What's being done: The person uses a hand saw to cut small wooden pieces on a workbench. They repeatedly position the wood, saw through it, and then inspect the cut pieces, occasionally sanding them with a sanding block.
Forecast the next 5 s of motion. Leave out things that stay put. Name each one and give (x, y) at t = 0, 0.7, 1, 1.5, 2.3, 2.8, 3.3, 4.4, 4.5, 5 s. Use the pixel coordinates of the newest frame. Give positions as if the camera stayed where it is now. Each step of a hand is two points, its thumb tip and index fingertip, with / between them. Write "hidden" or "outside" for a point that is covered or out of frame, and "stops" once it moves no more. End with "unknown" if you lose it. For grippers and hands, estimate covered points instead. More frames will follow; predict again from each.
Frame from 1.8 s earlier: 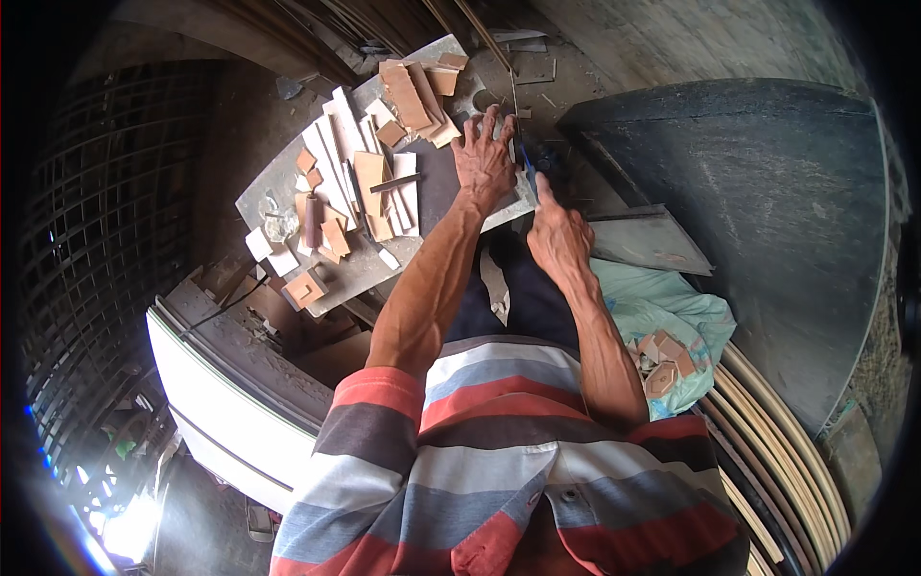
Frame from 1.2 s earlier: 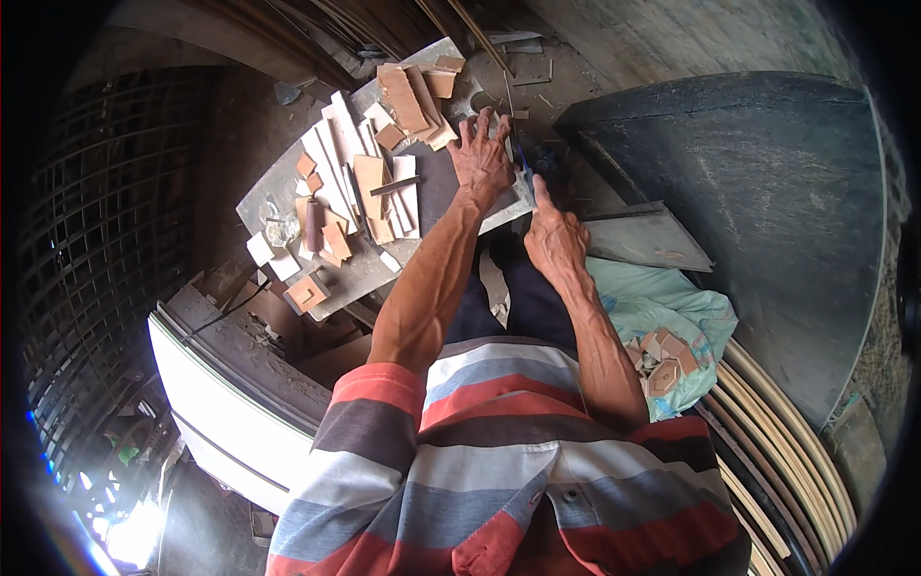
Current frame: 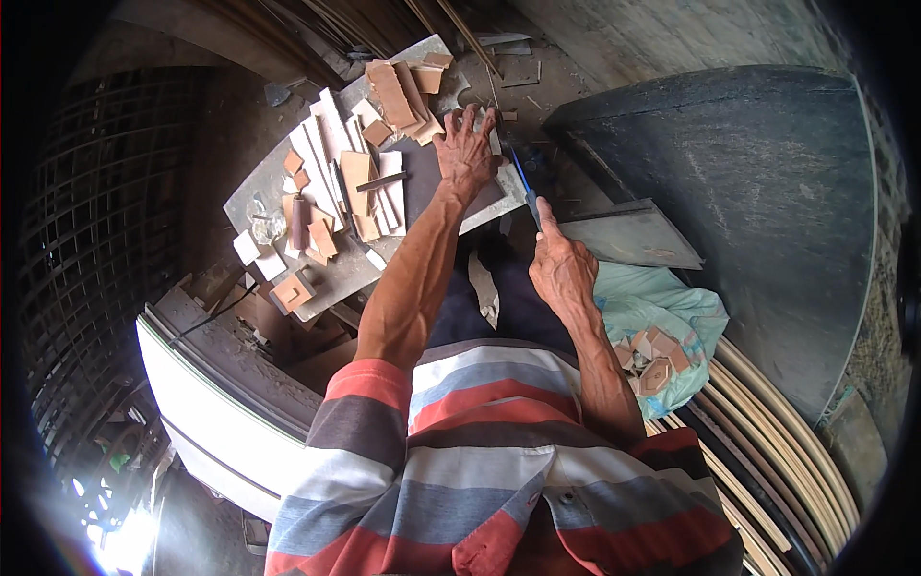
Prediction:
blue hand saw: (524, 179) (525, 182) (517, 162) stops
right hand: (540, 244)/(543, 203) (546, 248)/(547, 208) (534, 213)/(531, 174) (534, 214)/(530, 172) (541, 221)/(536, 183) (538, 209)/(534, 169) (537, 204)/(533, 171) (538, 202)/(530, 166) (542, 212)/(533, 175) (539, 211)/(532, 174)

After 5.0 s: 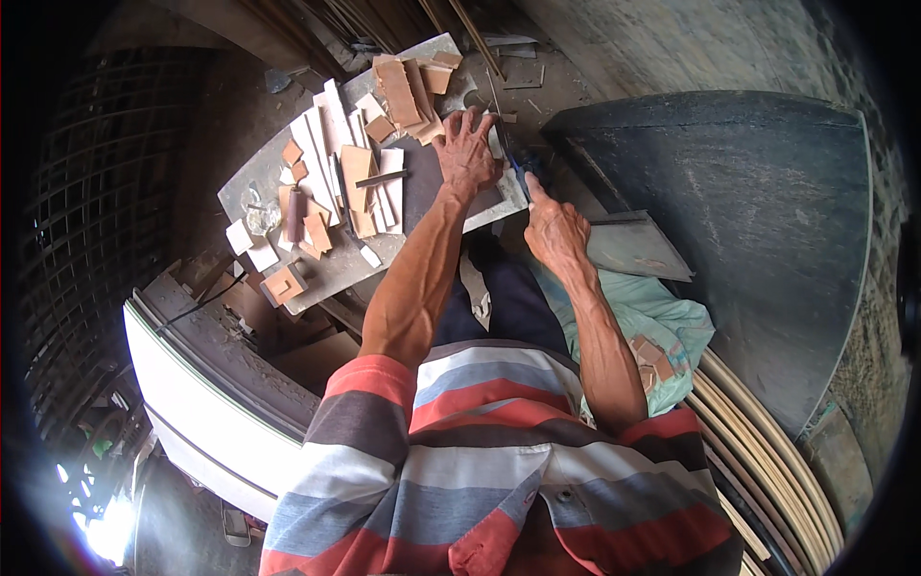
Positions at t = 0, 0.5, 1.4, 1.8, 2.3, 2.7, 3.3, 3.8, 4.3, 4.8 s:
left hand: (499, 166)/(495, 119) (503, 165)/(496, 115) (497, 160)/(492, 107) (496, 162)/(490, 106) (498, 160)/(492, 106) (498, 160)/(492, 106) (495, 162)/(492, 109) (495, 159)/(492, 107) (496, 159)/(491, 107) (503, 137)/(494, 102)
right hand: (538, 218)/(533, 180) (535, 211)/(532, 177) (532, 217)/(530, 174) (545, 243)/(544, 202) (535, 215)/(532, 178) (534, 211)/(529, 172) (532, 213)/(529, 175) (534, 222)/(531, 177) (531, 217)/(527, 172) (537, 226)/(535, 179)

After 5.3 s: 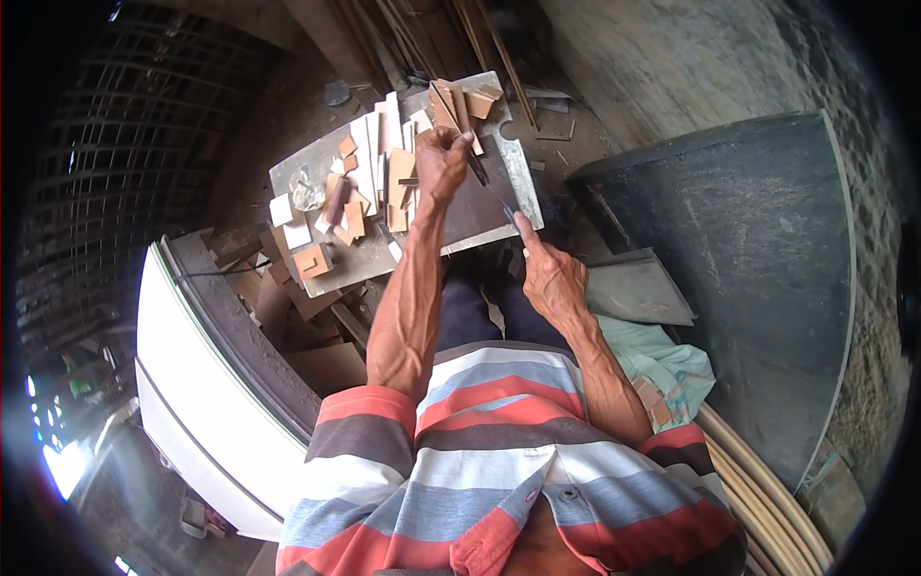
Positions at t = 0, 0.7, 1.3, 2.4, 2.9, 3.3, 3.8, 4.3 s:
blue hand saw: (498, 199) (435, 247) (348, 168) (315, 206) (317, 208) (314, 213) (320, 208) (327, 215)
long thin wooden strip: (455, 122) (281, 168) (303, 206) (316, 259) (315, 257) (310, 259) (323, 256) (320, 259)
left hand: (473, 135)/(468, 147) (302, 159)/(308, 164) (321, 210)/(330, 206) (330, 288)/(332, 285) (341, 298)/(344, 295) (341, 282)/(344, 279) (337, 273)/(335, 272) (341, 268)/(342, 267)
right hand: (532, 256)/(524, 218) (507, 292)/(484, 261) (360, 256)/(368, 255) (351, 249)/(355, 246) (349, 247)/(353, 243) (345, 249)/(351, 244) (349, 249)/(350, 238) (349, 263)/(352, 247)

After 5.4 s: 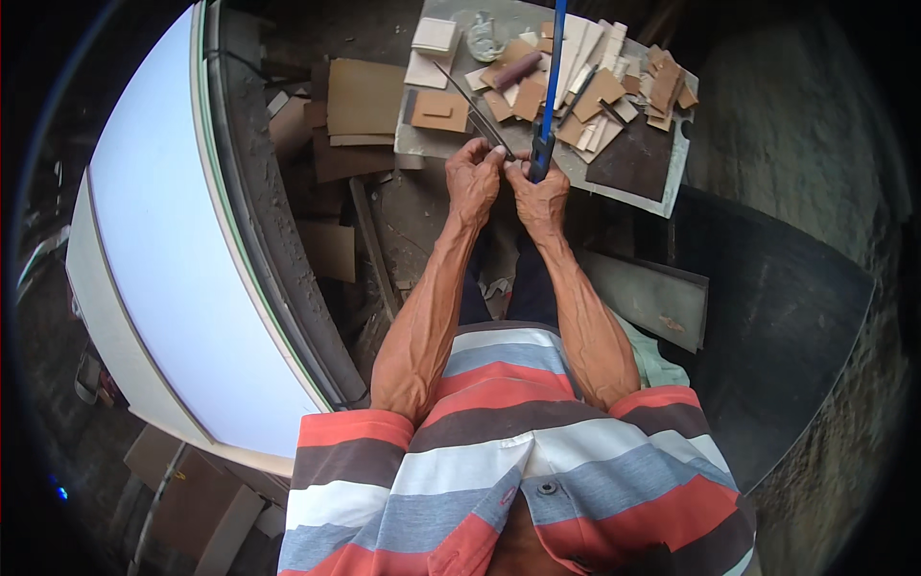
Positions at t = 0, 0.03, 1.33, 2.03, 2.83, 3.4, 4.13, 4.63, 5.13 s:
blue hand saw: (551, 94) (570, 98) (647, 229) (642, 218) (651, 216) (666, 216) (677, 224) stops
long thin wooden strip: (472, 107) (490, 105) (664, 143) (667, 141) (674, 136) (682, 119) (678, 144) (683, 143) (697, 155)
left hand: (503, 149)/(501, 149) (516, 151)/(515, 153) (644, 169)/(638, 168) (646, 168)/(640, 165) (652, 161)/(648, 159) (661, 151)/(653, 152) (661, 162)/(656, 154) (683, 159)/(674, 151) (689, 171)/(680, 160)
right hand: (514, 163)/(521, 157) (528, 168)/(534, 162) (624, 282)/(650, 260) (615, 267)/(646, 246) (629, 255)/(654, 238) (646, 265)/(671, 240) (657, 272)/(676, 246) stops

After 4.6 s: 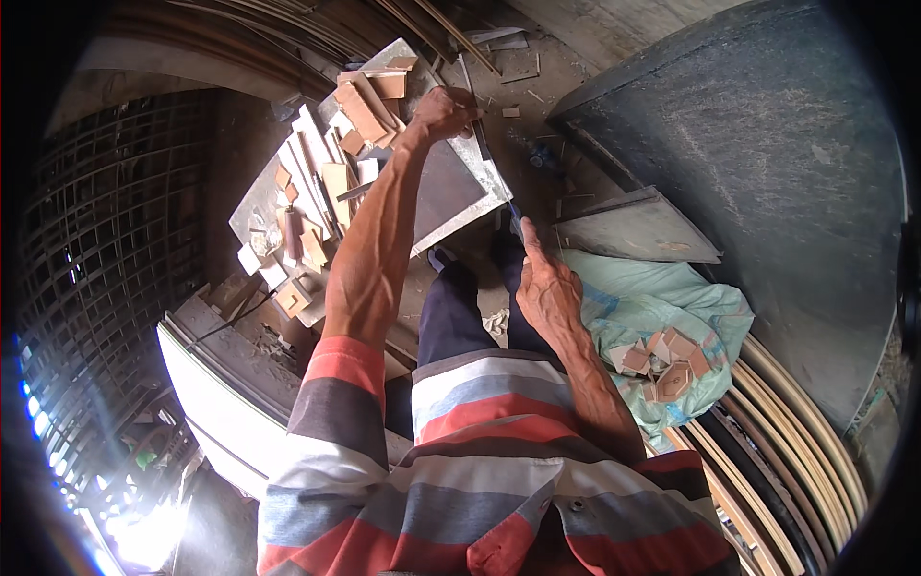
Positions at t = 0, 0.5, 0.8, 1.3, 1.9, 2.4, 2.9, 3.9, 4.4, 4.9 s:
blue hand saw: (508, 199) (507, 193) (495, 193) (493, 182) (494, 201) (493, 192) (489, 176) (489, 173) (490, 187) (489, 167)
long thin wooden strip: (471, 95) (492, 90) (490, 87) stops
left hand: (483, 111)/(476, 110) (496, 118)/(486, 113) (509, 99)/(489, 98) (502, 94)/(488, 79) (498, 90)/(486, 83) stops
right hand: (528, 265)/(529, 220) (527, 265)/(529, 223) (521, 273)/(524, 226) (514, 256)/(515, 213) (513, 263)/(519, 221) (508, 251)/(513, 209) (507, 240)/(511, 199) (505, 233)/(511, 191) (503, 244)/(510, 203) (500, 229)/(507, 184)

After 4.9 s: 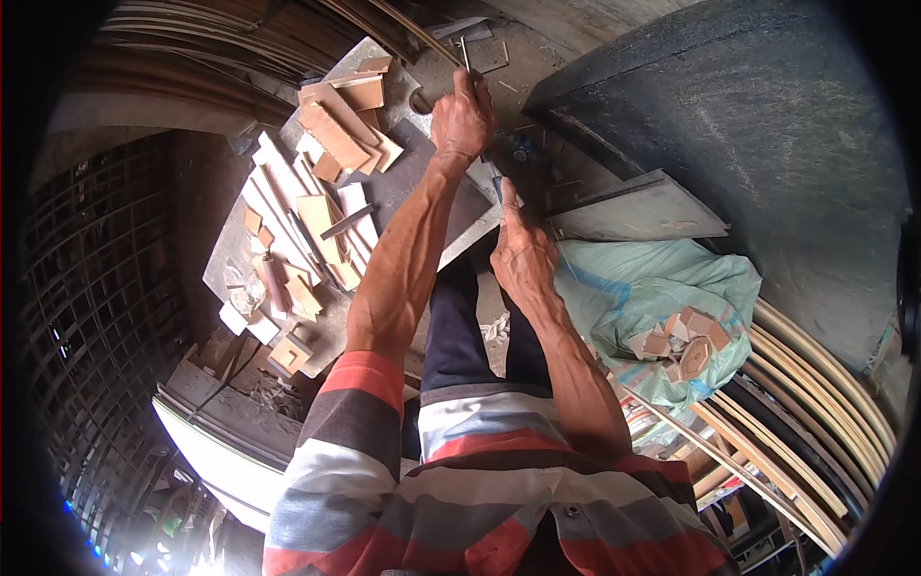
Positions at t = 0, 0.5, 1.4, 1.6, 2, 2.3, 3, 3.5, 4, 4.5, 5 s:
blue hand saw: (494, 176) (501, 198) (570, 206) (508, 98) (434, 35) (462, 16) (393, 165) (347, 198) stops
long thin wooden strip: (471, 76) (463, 76) (458, 91) (444, 131) (445, 146) (454, 142) (348, 299) (314, 345) (314, 375) (295, 337) (415, 277)
short narrow wooden offcut: hidden hidden hidden hidden (417, 270) (402, 253) (367, 209) stops
maroon sanding block: (275, 285) (275, 285) (275, 285) (275, 285) (275, 285) (275, 285) (275, 285) (275, 285) (289, 276) (267, 302) (425, 273)
left hand: (480, 87)/(469, 82) (477, 86)/(466, 81) (477, 99)/(466, 102) (470, 152)/(457, 161) (450, 198)/(417, 192) (404, 173)/(383, 170) (372, 331)/(387, 331) (344, 373)/(355, 369) (344, 403)/(353, 397) (321, 382)/(318, 349) (419, 305)/(430, 288)
right hand: (509, 241)/(512, 190) (517, 256)/(519, 211) (575, 275)/(581, 275) (520, 185)/(531, 198) (445, 124)/(456, 129) (458, 104)/(469, 106) (437, 193)/(457, 183) (338, 247)/(324, 232) (298, 250)/(288, 252) (322, 281)/(275, 288) (464, 277)/(419, 252)

